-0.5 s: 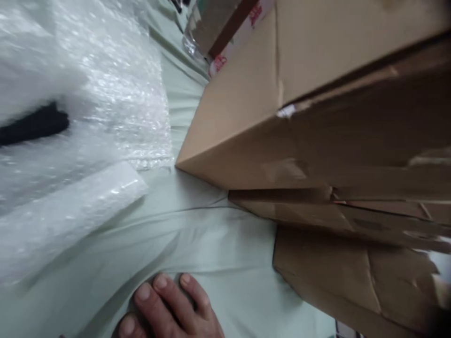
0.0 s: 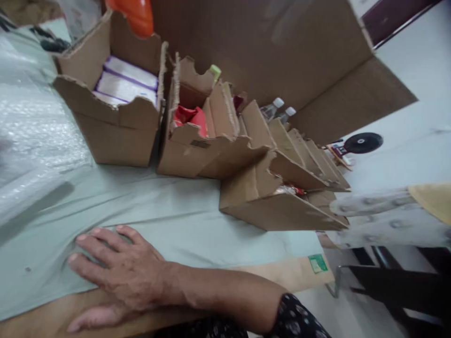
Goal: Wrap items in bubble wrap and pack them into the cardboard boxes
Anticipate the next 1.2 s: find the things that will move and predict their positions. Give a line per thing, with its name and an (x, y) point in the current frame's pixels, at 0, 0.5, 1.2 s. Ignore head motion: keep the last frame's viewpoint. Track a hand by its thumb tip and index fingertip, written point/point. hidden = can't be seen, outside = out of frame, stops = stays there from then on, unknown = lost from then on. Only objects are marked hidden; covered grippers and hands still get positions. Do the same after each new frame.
small bubble wrap pouch: (30, 208) (251, 319) (237, 246)
right hand: (62, 335)/(71, 261) outside/(264, 317) (296, 221)/(287, 213)

